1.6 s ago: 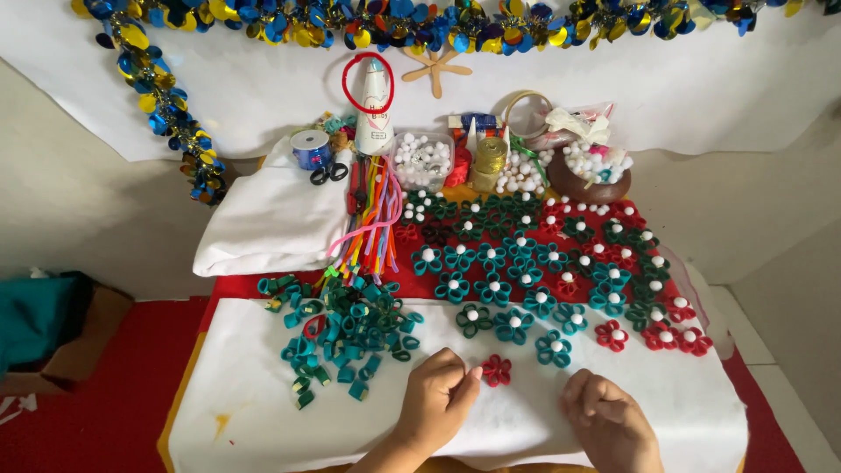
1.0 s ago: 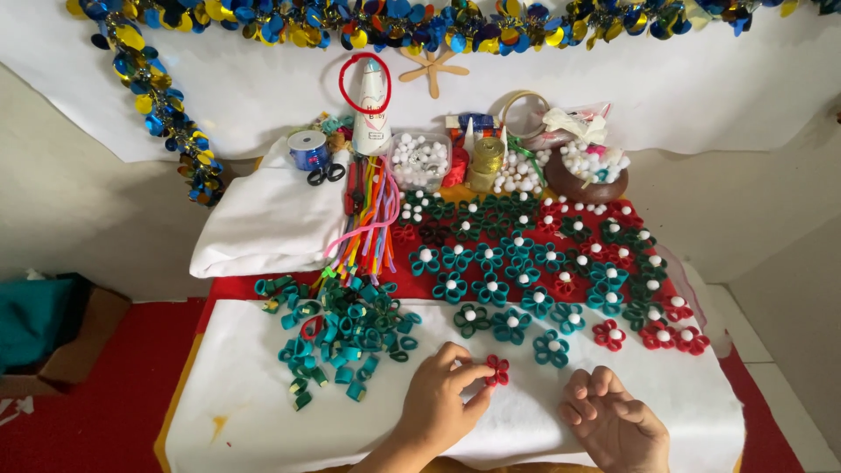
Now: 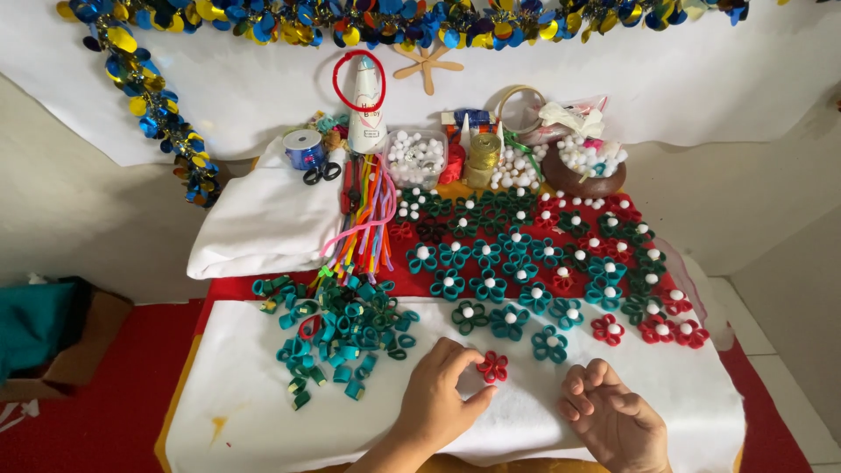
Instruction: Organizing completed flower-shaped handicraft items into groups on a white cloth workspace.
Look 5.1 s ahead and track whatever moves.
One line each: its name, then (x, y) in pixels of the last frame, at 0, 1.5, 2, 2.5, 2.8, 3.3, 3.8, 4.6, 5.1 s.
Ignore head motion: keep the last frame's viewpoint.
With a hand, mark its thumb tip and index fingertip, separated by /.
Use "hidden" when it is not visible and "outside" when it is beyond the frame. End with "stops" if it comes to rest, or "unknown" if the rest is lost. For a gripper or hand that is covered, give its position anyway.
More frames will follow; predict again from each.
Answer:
red ribbon loop: hidden (482, 341) (457, 341) (298, 320) (288, 340) stops
left hand: (490, 387)/(480, 363) (477, 362)/(477, 354) (451, 350)/(452, 348) (310, 313)/(298, 303) (407, 332)/(410, 308) (353, 314)/(367, 298) (380, 321)/(400, 319) (456, 369)/(467, 368) (475, 356)/(486, 368)

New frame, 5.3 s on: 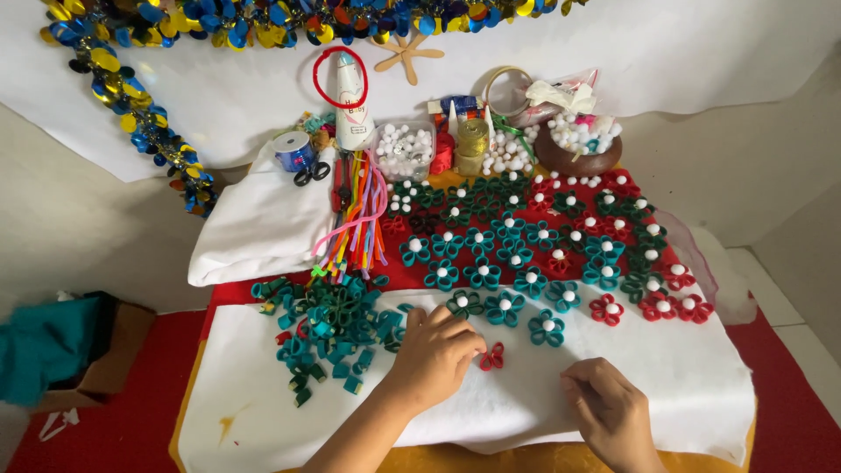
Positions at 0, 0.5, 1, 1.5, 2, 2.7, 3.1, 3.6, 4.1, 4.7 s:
red ribbon loop: hidden (471, 340) (468, 339) (470, 330) (468, 329) (480, 327) (483, 331) (485, 336) stops
left hand: (473, 343)/(478, 355) (464, 352)/(474, 340) (470, 347)/(463, 339) (450, 331)/(463, 332) (468, 328)/(454, 342) (476, 326)/(472, 327) (485, 331)/(480, 338) (483, 337)/(476, 352) (454, 364)/(466, 335) (473, 358)/(475, 347)
right hand: (572, 382)/(566, 381) (571, 382)/(566, 382) (572, 381)/(568, 382) (574, 382)/(568, 382) (573, 381)/(568, 383) (573, 383)/(568, 383) (574, 383)/(569, 383) (574, 384)/(569, 386) (555, 378)/(550, 376) (501, 370)/(497, 341)

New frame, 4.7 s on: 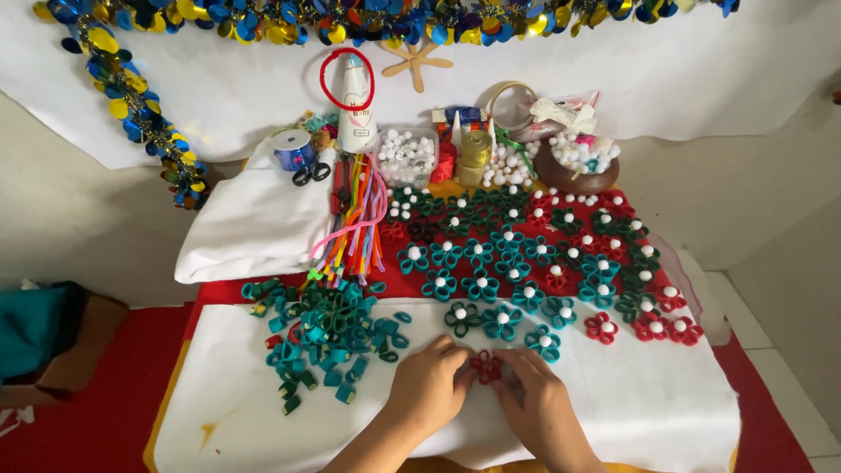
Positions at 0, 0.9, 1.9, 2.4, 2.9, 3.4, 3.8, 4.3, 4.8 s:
left hand: (472, 370)/(474, 360) (464, 376)/(477, 359) (469, 367)/(473, 364) (468, 371)/(465, 373) (471, 384)/(471, 369) (483, 381)/(475, 366) (481, 380)/(475, 363) (484, 381)/(484, 348) (484, 380)/(484, 346)
right hand: (499, 384)/(496, 354) (501, 387)/(497, 360) (492, 389)/(485, 378) (493, 387)/(486, 375) (499, 388)/(509, 370) (508, 385)/(499, 367) (511, 384)/(506, 356) (505, 383)/(497, 356) (503, 388)/(491, 362)

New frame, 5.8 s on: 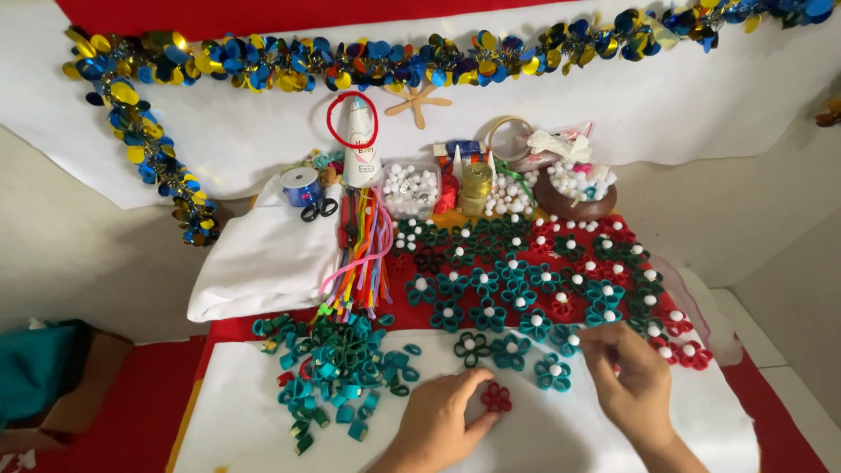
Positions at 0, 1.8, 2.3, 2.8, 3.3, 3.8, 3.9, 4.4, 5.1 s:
small white pom-pom: hidden hidden (535, 180) (509, 401) (505, 395) stops
right hand: (593, 341)/(581, 343) (493, 203)/(510, 206) (540, 190)/(543, 197) (512, 405)/(511, 407) (515, 406)/(509, 390) (521, 409)/(503, 397) (522, 408)/(504, 400) (528, 413)/(515, 411) (539, 413)/(520, 395)

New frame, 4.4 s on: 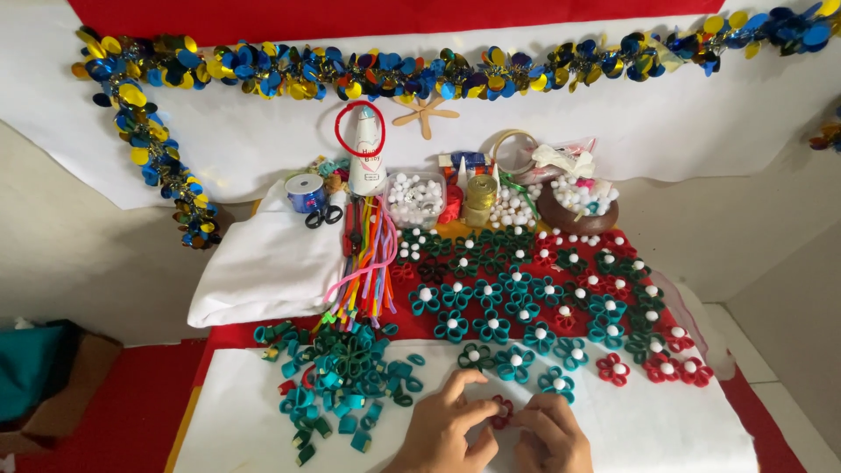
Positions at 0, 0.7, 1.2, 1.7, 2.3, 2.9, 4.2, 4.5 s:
left hand: (487, 431)/(498, 412) (489, 427)/(497, 411) (488, 427)/(499, 412) (486, 428)/(491, 398) (483, 421)/(487, 396) (500, 427)/(485, 396) (498, 427)/(477, 415) (499, 429)/(479, 412)
right hand: (526, 429)/(513, 427) (537, 428)/(518, 410) (530, 426)/(517, 401) (528, 428)/(505, 412) (526, 427)/(509, 419) (528, 420)/(519, 403) (521, 404)/(513, 403) (524, 422)/(522, 417)

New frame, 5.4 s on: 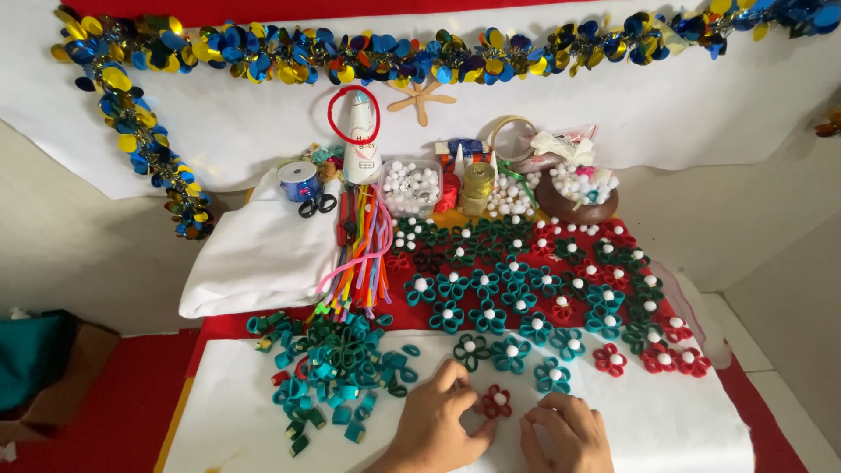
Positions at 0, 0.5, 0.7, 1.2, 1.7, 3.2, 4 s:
left hand: (496, 421)/(467, 413) (495, 419)/(465, 413) (497, 419)/(467, 413) (487, 418)/(483, 383) (487, 411)/(488, 389) (475, 416)/(461, 405) (486, 412)/(464, 417)
right hand: (525, 423)/(527, 420) (504, 416)/(514, 412) (504, 417)/(513, 415) (510, 427)/(502, 393) (522, 404)/(515, 393) (530, 401)/(510, 389) (519, 424)/(514, 416)

